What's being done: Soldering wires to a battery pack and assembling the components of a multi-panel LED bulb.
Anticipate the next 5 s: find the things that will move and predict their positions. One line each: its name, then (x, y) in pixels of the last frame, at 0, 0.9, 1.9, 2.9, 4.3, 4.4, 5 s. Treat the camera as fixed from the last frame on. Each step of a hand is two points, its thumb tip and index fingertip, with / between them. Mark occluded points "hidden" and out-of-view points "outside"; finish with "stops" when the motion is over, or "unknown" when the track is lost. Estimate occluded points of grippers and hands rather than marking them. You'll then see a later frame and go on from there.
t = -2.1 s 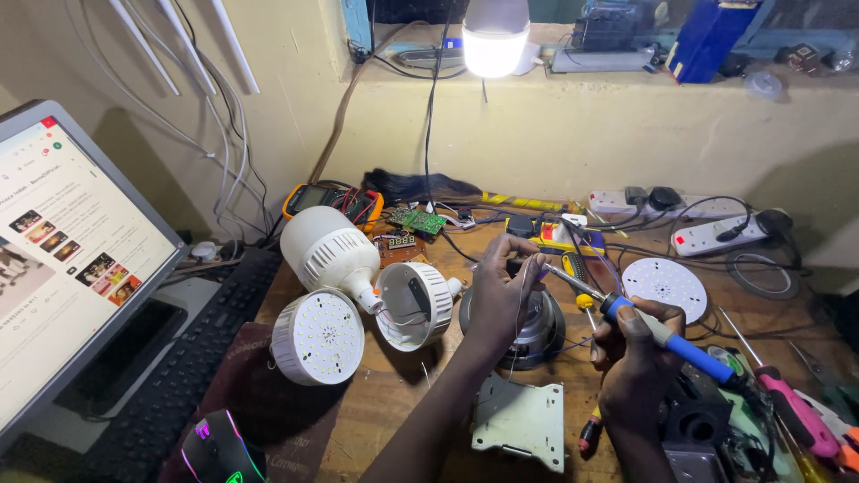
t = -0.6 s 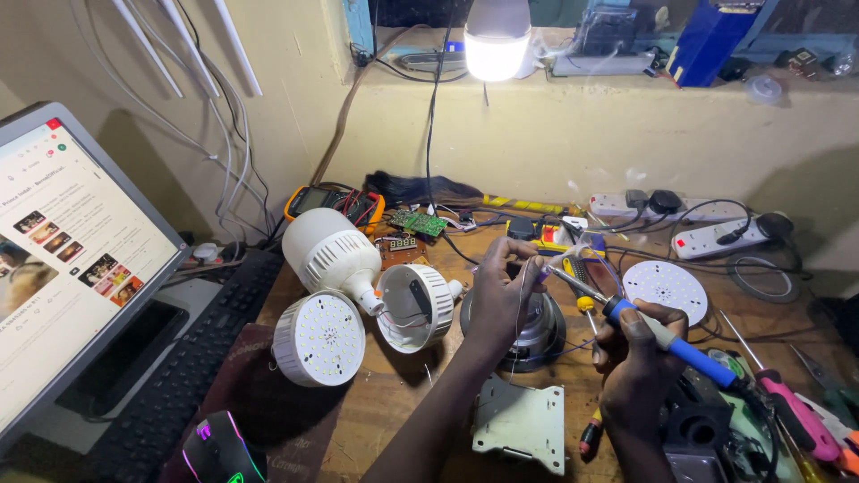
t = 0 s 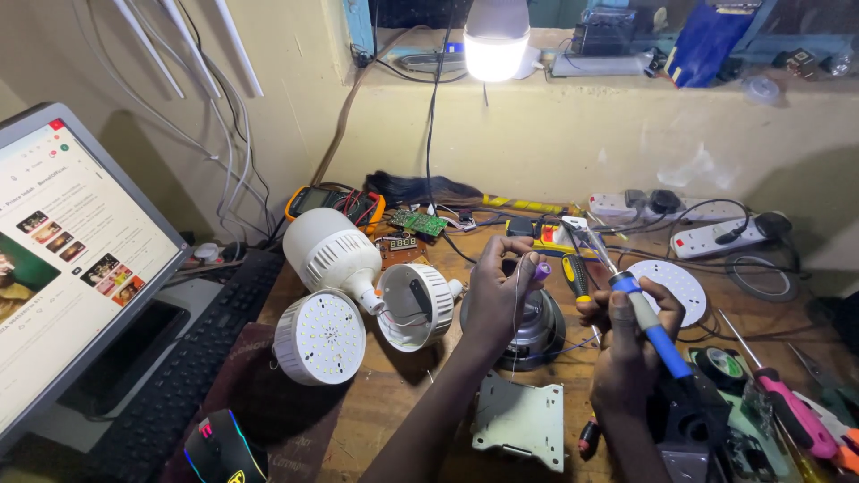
blue soldering iron: (639, 306) (585, 276) (582, 278) (588, 278) (573, 275) (570, 276) (578, 283)
purple battery cells: (538, 271) (510, 286) (504, 287) (515, 276) (518, 277) stops
thin solder wire: (515, 322) (485, 337) (507, 387) (508, 403) stops
left hand: (538, 253)/(533, 258) (495, 277)/(492, 280) (490, 303)/(474, 282) (496, 282)/(488, 271) (520, 298)/(525, 260) (523, 298)/(526, 260) (528, 298)/(533, 268)
right hand: (620, 297)/(644, 285) (536, 280)/(595, 250) (533, 291)/(584, 261) (539, 283)/(597, 251) (532, 280)/(581, 248) (529, 281)/(574, 250) (540, 283)/(584, 254)

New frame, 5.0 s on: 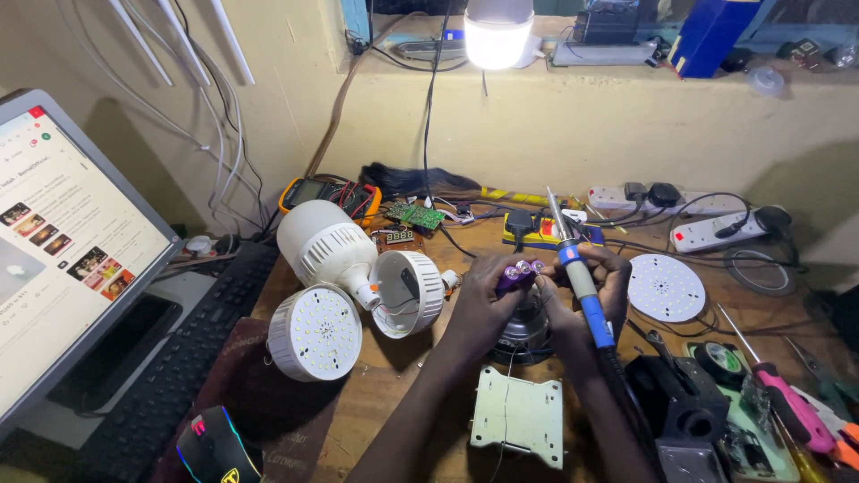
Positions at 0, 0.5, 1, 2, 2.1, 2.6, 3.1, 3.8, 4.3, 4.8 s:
blue soldering iron: (578, 275) (591, 264) (591, 262) (593, 260) (597, 263) (610, 343) (604, 349) (636, 337) stops
left hand: (527, 290)/(532, 259) (529, 285)/(530, 257) (530, 281)/(531, 257) (533, 283)/(535, 272) (533, 283)/(535, 272) (530, 288)/(534, 272) (530, 284)/(527, 267) (539, 280)/(533, 265) stops
right hand: (539, 275)/(585, 246) (551, 264)/(597, 239) (551, 262)/(597, 235) (554, 260)/(596, 235) (564, 258)/(603, 236) (586, 329)/(611, 319) (581, 333)/(599, 322) (609, 321)/(618, 311) stops

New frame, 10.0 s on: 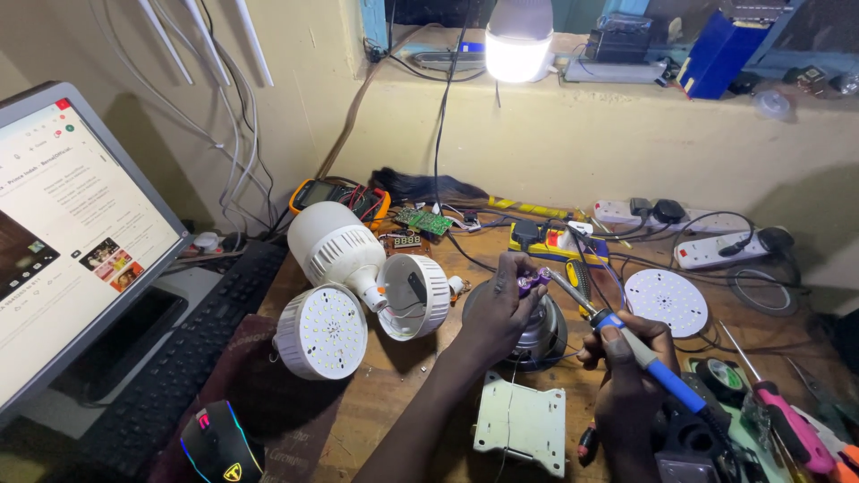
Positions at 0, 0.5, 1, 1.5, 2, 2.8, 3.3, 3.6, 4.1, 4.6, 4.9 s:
right hand: (611, 330)/(619, 320) (612, 327)/(622, 316) (626, 319)/(635, 314) (621, 312)/(622, 313) (615, 314)/(614, 314) (609, 318)/(618, 311) (623, 341)/(635, 335) (613, 333)/(623, 325) (597, 336)/(612, 325) stops

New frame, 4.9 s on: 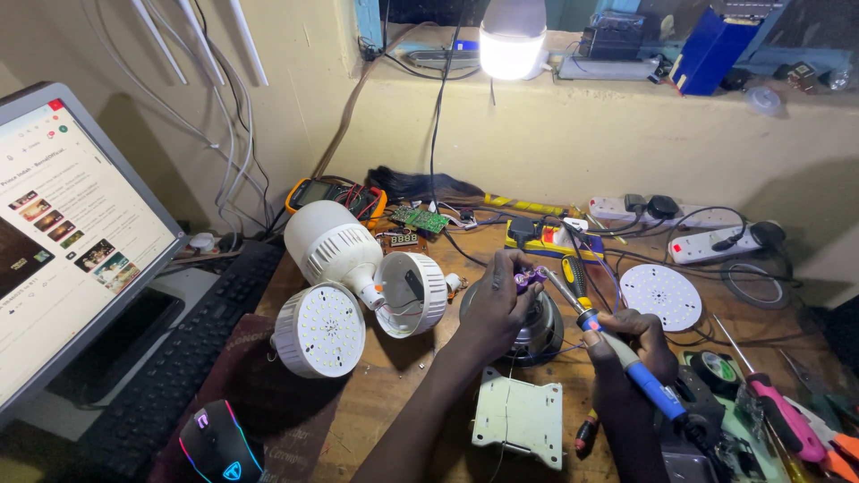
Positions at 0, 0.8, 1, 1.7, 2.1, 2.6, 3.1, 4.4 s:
blue soldering iron: (612, 343) (637, 331) (637, 331) (634, 332) (631, 335) (624, 336) (629, 336) (620, 341)
right hand: (594, 334)/(605, 323) (622, 318)/(623, 311) (625, 318)/(625, 312) (617, 320)/(621, 313) (613, 321)/(621, 316) (607, 323)/(612, 319) (610, 320)/(618, 315) (602, 325)/(613, 318)

